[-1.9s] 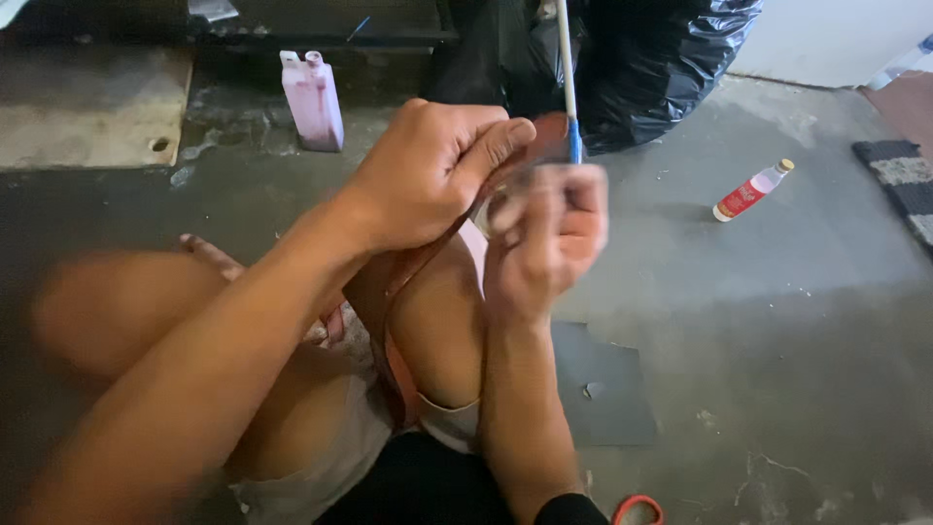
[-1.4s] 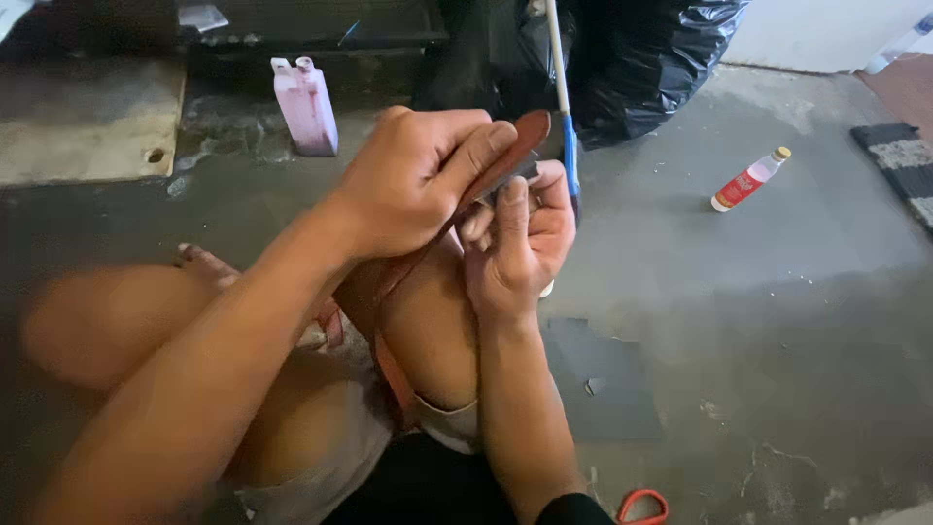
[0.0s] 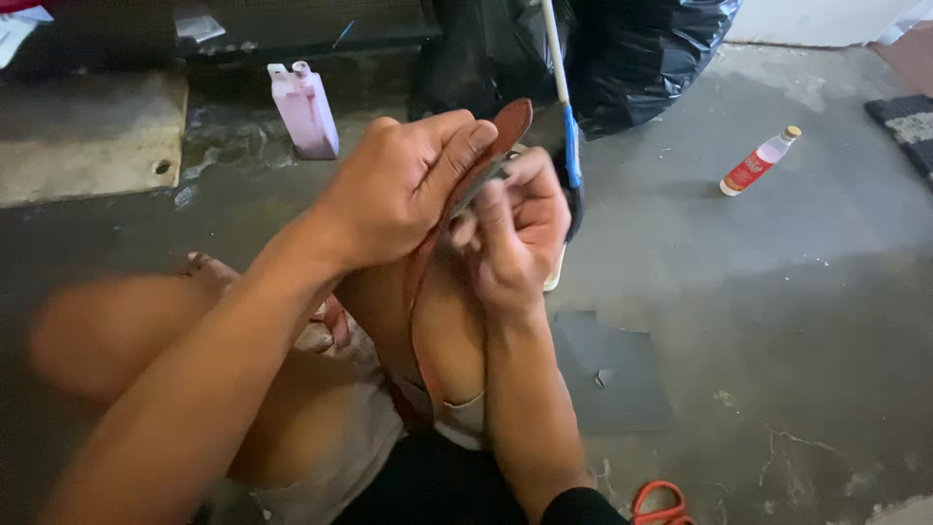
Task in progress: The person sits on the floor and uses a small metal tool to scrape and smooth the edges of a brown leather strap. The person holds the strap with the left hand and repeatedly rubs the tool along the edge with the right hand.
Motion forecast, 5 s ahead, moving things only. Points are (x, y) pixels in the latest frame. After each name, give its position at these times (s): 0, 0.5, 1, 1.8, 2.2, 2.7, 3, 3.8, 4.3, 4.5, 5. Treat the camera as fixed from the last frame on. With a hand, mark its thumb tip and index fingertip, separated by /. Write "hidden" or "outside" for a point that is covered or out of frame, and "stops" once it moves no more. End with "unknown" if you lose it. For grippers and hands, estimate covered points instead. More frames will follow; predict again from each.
brown leather strap: (415, 268) (412, 273) (416, 267) (416, 268) (418, 270) (421, 270) (417, 272) (455, 271) (434, 248) (412, 270) (416, 273)
small flat grey smoothing tool: (485, 178) (503, 172) (555, 156) (496, 185) (495, 179) (499, 179) (561, 148) (528, 155) (515, 163) (480, 183) (513, 160)
left hand: (484, 135)/(449, 183) (493, 147)/(476, 192) (486, 137)/(445, 187) (485, 146)/(441, 183) (482, 145)/(443, 180) (483, 151)/(454, 180) (484, 153)/(444, 186) (482, 193)/(473, 181) (470, 170)/(462, 185) (459, 156)/(443, 197) (469, 163)/(466, 196)
right hand: (488, 183)/(502, 193) (506, 177)/(510, 181) (557, 159)/(542, 162) (499, 186)/(526, 207) (500, 184)/(524, 205) (500, 186)/(528, 202) (577, 158)/(584, 181) (531, 165)/(532, 202) (519, 174)/(526, 205) (492, 189)/(500, 221) (523, 167)/(523, 209)

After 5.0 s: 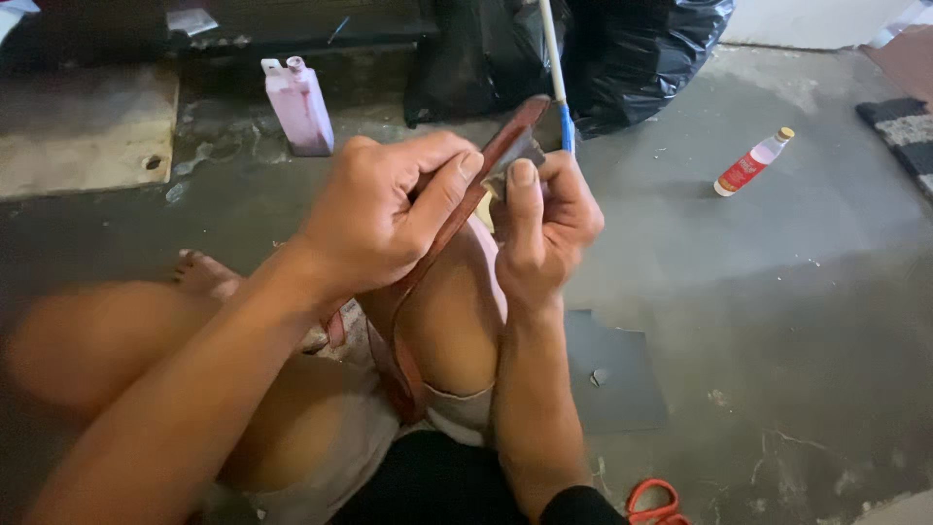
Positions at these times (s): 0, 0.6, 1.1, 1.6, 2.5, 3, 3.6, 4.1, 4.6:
brown leather strap: (417, 271) (404, 269) (403, 265) (399, 264) (399, 262) (406, 256) (406, 263) stops
small flat grey smoothing tool: (515, 157) (502, 169) (511, 164) (491, 170) (500, 160) (590, 143) (532, 167) (527, 163) (507, 169)
left hand: (472, 160)/(468, 193) (471, 155)/(497, 183) (470, 148)/(441, 206) (468, 155)/(489, 186) (466, 146)/(483, 188) (470, 155)/(454, 210) (470, 164)/(420, 213) stops
right hand: (526, 166)/(524, 208) (512, 178)/(511, 220) (519, 178)/(522, 222) (499, 180)/(499, 218) (507, 168)/(501, 204) (597, 156)/(572, 191) (541, 182)/(531, 216) (538, 176)/(530, 215) (520, 177)/(519, 221)

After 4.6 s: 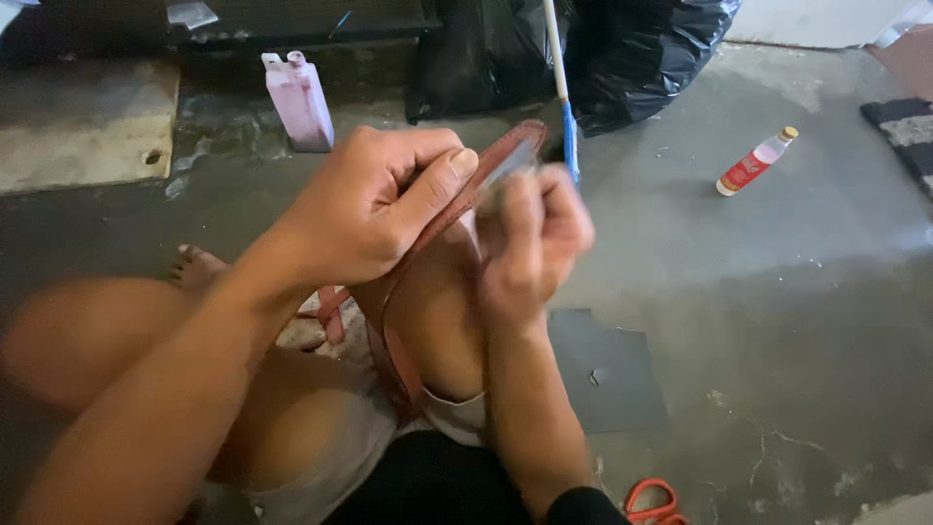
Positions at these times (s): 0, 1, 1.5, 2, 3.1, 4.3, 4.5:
brown leather strap: (404, 264) (401, 273) (404, 274) (401, 273) (403, 271) (436, 258) (435, 259)
small flat grey smoothing tool: (507, 168) (512, 144) (511, 156) (489, 187) (480, 210) (536, 284) (536, 289)
left hand: (467, 160)/(414, 208) (469, 156)/(432, 212) (467, 162)/(427, 216) (471, 161)/(423, 214) (473, 171)/(429, 221) (466, 192)/(422, 239) (468, 195)/(419, 238)
right hand: (520, 176)/(519, 221) (526, 155)/(519, 207) (525, 165)/(519, 224) (499, 198)/(497, 235) (496, 217)/(493, 240) (539, 290)/(541, 296) (538, 292)/(542, 303)

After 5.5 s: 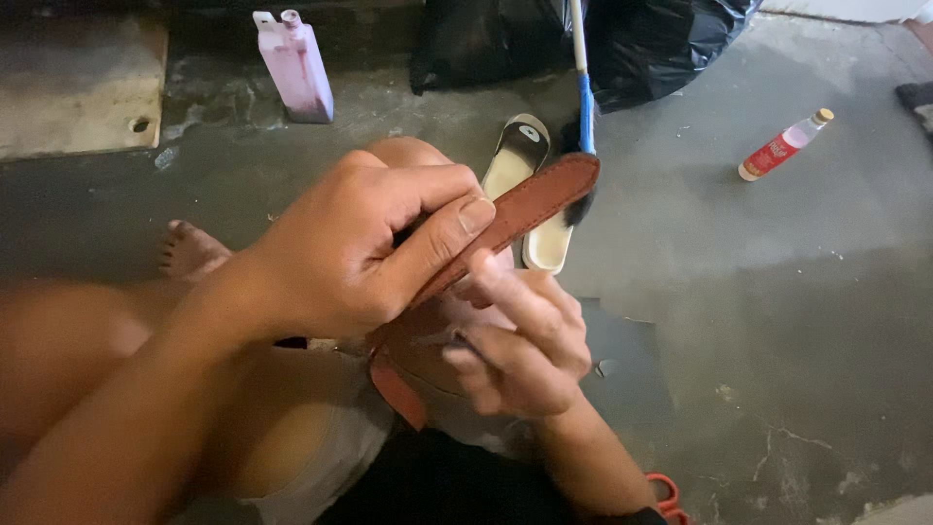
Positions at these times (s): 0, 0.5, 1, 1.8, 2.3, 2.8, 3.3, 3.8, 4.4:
brown leather strap: (445, 277) (449, 274) (453, 272) (496, 205) (490, 202) (477, 198) (467, 196) (469, 211) (446, 277)
small flat grey smoothing tool: (455, 340) (495, 297) (656, 190) (665, 107) (558, 167) (541, 134) (522, 135) (526, 140) (506, 131)
left hand: (482, 212)/(439, 255) (481, 207)/(416, 257) (484, 209)/(416, 257) (478, 240)/(507, 147) (471, 228)/(480, 147) (450, 227)/(457, 167) (450, 222)/(441, 170) (427, 252)/(446, 182) (435, 125)/(462, 119)
right hand: (463, 349)/(467, 324) (528, 321)/(529, 312) (666, 196)/(621, 222) (676, 132)/(639, 136) (575, 179)/(571, 214) (564, 148)/(551, 208) (546, 132)/(550, 206) (540, 141)/(548, 211) (518, 127)/(541, 184)

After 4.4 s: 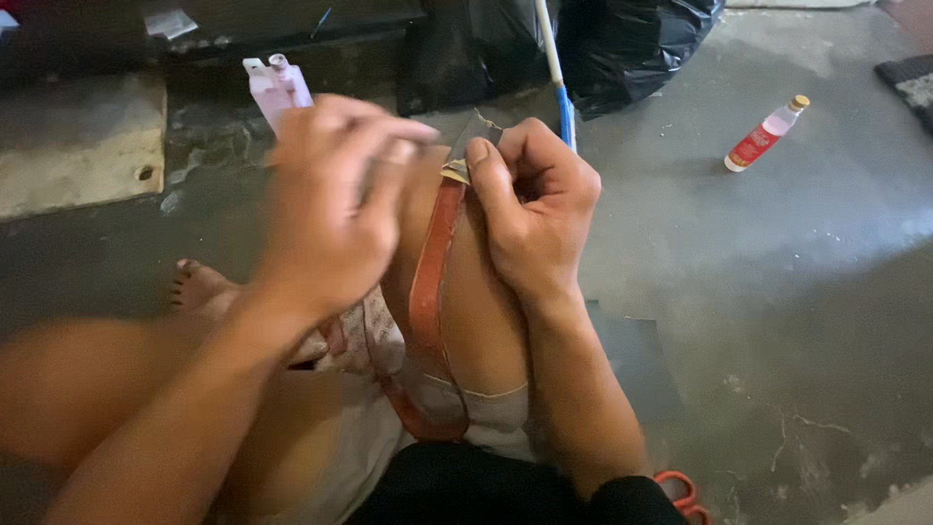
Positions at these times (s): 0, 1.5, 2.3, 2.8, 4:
brown leather strap: (427, 284) (397, 288) (402, 286) (370, 301) (381, 291)
small flat grey smoothing tool: (469, 146) (479, 155) (479, 162) (396, 266) (476, 188)
left hand: (403, 147)/(429, 139) (425, 117)/(420, 141) (412, 139)/(407, 148) (405, 152)/(403, 195) (448, 152)/(413, 210)
right hand: (480, 141)/(507, 191) (491, 159)/(491, 194) (494, 165)/(494, 197) (417, 261)/(418, 271) (487, 194)/(485, 231)

